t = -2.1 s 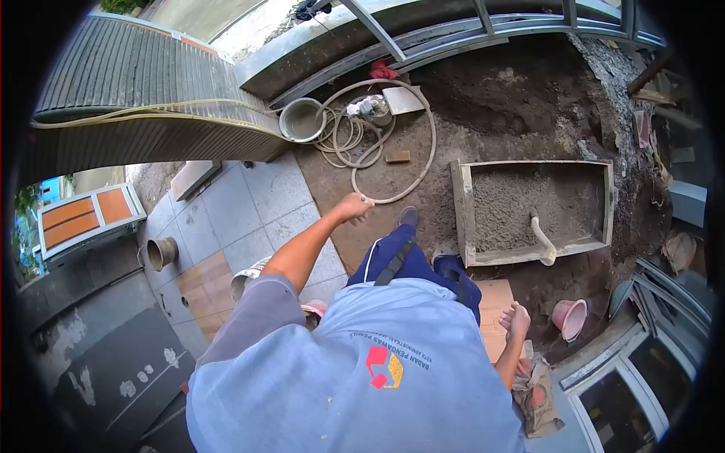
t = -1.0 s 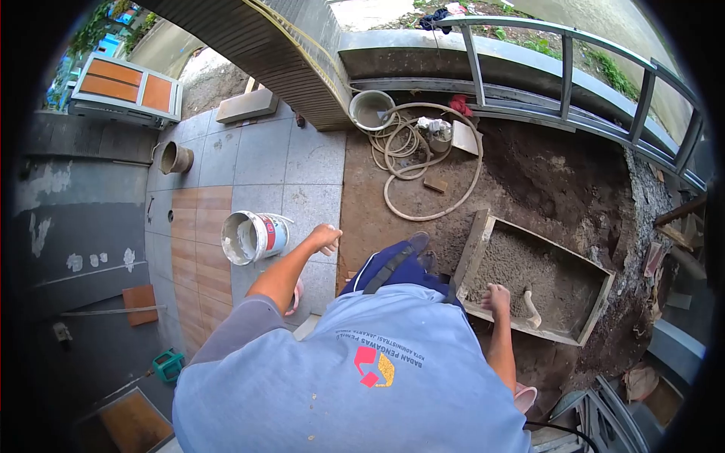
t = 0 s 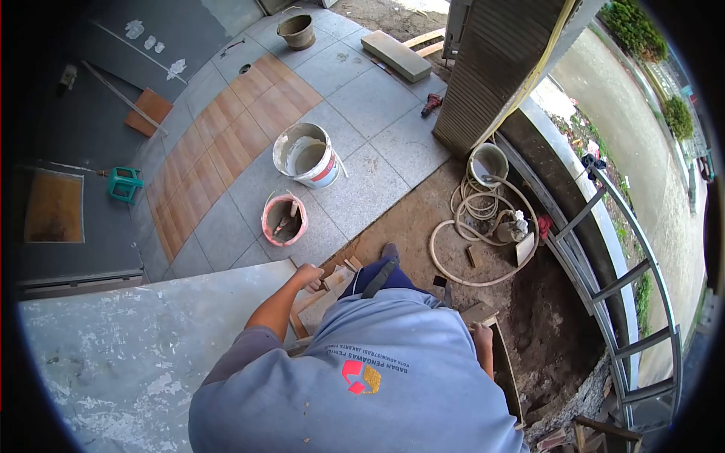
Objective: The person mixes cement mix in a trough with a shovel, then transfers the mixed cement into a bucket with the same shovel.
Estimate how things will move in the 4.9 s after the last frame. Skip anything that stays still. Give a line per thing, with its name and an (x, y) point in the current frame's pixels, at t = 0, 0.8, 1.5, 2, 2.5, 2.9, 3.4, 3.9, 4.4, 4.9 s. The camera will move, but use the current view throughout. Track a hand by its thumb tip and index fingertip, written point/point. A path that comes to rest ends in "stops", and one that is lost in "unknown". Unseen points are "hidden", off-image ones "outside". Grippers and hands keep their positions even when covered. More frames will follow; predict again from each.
left hand: (322, 271)/(320, 275) (323, 241)/(325, 246) (308, 209)/(313, 215) (285, 83)/(286, 90) (306, 122)/(309, 132) (292, 88)/(295, 96) (272, 27)/(273, 32) (276, 26)/(276, 30) (270, 12)/(269, 16) (283, 3)/(281, 5)
right hand: (475, 322)/(472, 324) (483, 243)/(482, 249) (436, 130)/(438, 136) (427, 113)/(427, 118) (406, 47)/(408, 52) (387, 31)/(389, 36) (384, 22)/(386, 27) (367, 14)/(368, 17) outside (347, 1)/(346, 5)

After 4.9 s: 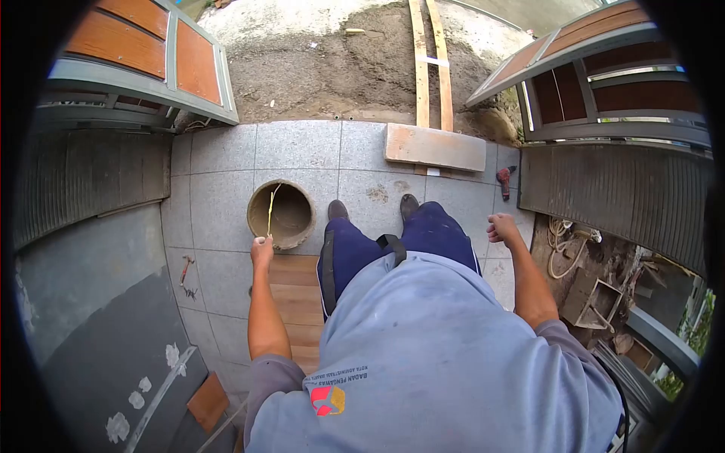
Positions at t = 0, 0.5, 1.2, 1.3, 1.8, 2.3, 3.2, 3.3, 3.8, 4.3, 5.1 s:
cement-coated bucket with yellow wire handle: (282, 214) (282, 215) (284, 217) (284, 218) (321, 203) (406, 160) (455, 145) stops
left hand: (270, 238)/(262, 238) (273, 214)/(254, 212) (276, 217)/(275, 223) (274, 216)/(274, 223) (333, 187)/(328, 197) (440, 145)/(434, 153) (492, 129)/(489, 134) (488, 125)/(487, 130) (481, 136)/(474, 132) (488, 143)/(473, 134) (484, 142)/(474, 132)
right hand: (490, 217)/(490, 222) (491, 291)/(488, 295) (488, 293)/(485, 298) (490, 295)/(487, 299) (523, 269)/(519, 271) (529, 267)/(525, 270) (521, 168)/(522, 174) (514, 161)/(515, 166) (488, 138)/(488, 139) (475, 131)/(475, 130) (521, 121)/(519, 121)

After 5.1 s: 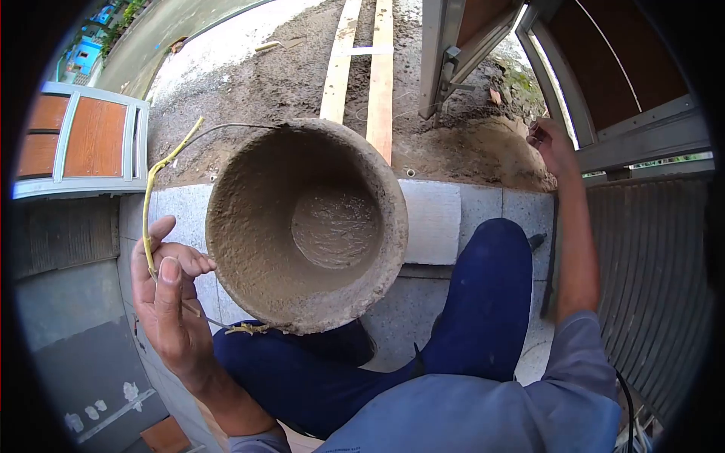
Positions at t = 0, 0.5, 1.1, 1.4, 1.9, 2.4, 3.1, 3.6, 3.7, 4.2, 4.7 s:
cement-coated bucket with yellow wire handle: (307, 225) (329, 229) (331, 232) (329, 235) (276, 216) (199, 241) (99, 379) (131, 429) (137, 440) outside outside
left hand: (163, 266)/(167, 219) (164, 258)/(172, 211) (157, 277)/(162, 221) (155, 276)/(162, 221) (149, 257)/(167, 216) (142, 214)/(152, 249) (75, 354)/(81, 368) (103, 399)/(103, 406) (100, 406)/(101, 413) (108, 430)/(100, 434) unknown

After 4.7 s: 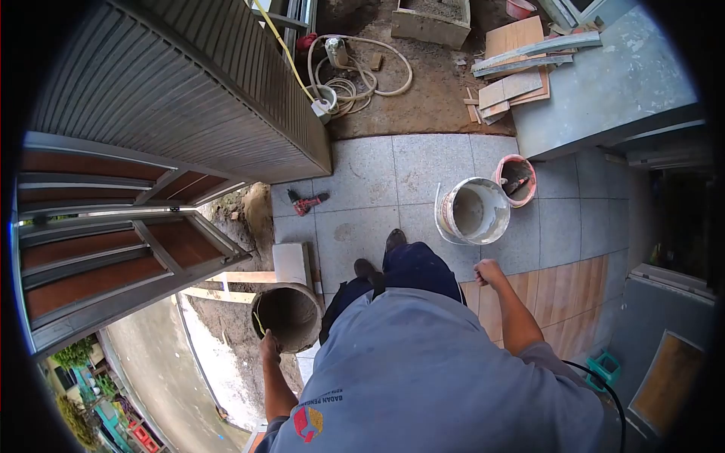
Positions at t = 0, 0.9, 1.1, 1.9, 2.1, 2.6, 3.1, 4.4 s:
cement-coated bucket with yellow wire handle: (287, 317) (311, 246) (310, 232) (360, 154) (383, 117) (401, 47) (415, 25) (432, 28)
left hand: (267, 328)/(273, 340) (306, 265)/(308, 278) (309, 245)/(311, 261) (346, 145)/(354, 160) (364, 105)/(370, 112) (404, 35)/(405, 43) (415, 11)/(413, 17) (429, 15)/(428, 22)
right hand: (475, 266)/(475, 270) (489, 172)/(489, 177) (491, 172)/(490, 177) (518, 84)/(518, 88) (516, 59)/(518, 63) (506, 42)/(508, 46) (503, 25)/(503, 28) outside

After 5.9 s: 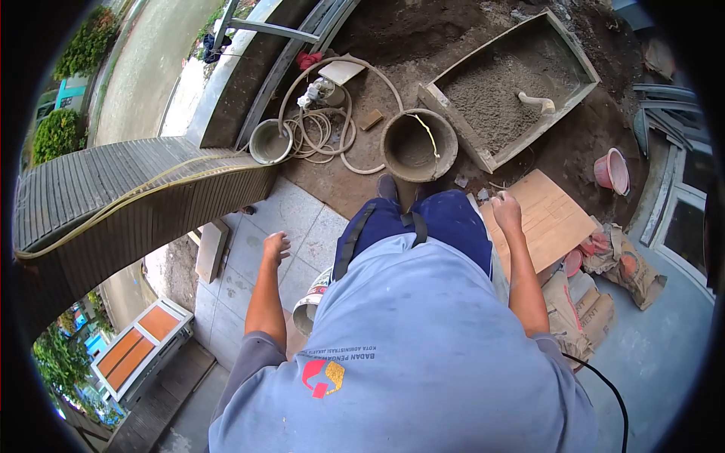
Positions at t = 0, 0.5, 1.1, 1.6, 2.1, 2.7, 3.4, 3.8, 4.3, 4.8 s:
cement-coated bucket with yellow wire handle: (419, 145) (419, 145) (423, 145) (425, 145) (423, 147) (412, 134) stops
left hand: (284, 232)/(286, 235) (316, 250)/(319, 251) (305, 295)/(307, 297) (337, 328)/(335, 327) (334, 280)/(336, 284) (306, 270)/(311, 272) (315, 264)/(317, 264) (273, 231)/(278, 230) (256, 301)/(259, 300) (267, 283)/(271, 285)
right hand: (495, 199)/(499, 195) (481, 195)/(484, 196) (433, 149)/(440, 142) (424, 142)/(425, 144) (420, 135)/(421, 136) (414, 127)/(418, 119) (497, 210)/(498, 210) (474, 211)/(476, 211) (411, 134)/(429, 129) (400, 168)/(405, 162)

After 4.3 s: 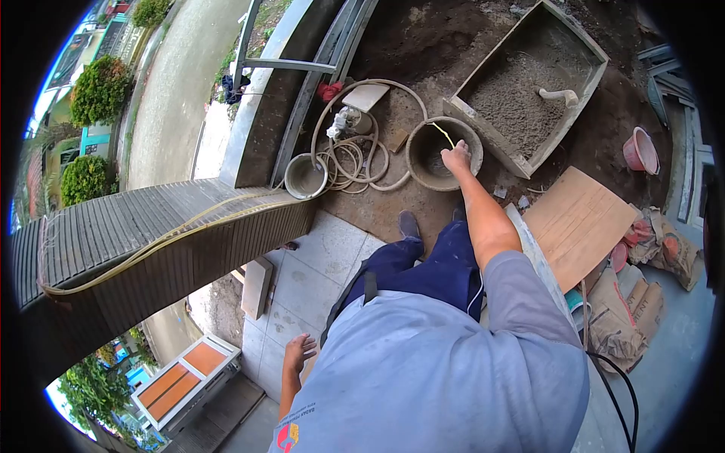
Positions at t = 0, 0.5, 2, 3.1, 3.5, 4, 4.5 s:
left hand: (306, 335)/(309, 334) (317, 318)/(321, 319) (315, 346)/(321, 339) (311, 353)/(321, 337) (319, 320)/(322, 317) (400, 273)/(395, 272) (420, 228)/(407, 230)
right hand: (445, 150)/(462, 142) (441, 187)/(444, 181) (472, 363)/(479, 355) (462, 383)/(463, 385) (484, 355)/(486, 354) (513, 270)/(523, 279) (531, 265)/(545, 272)

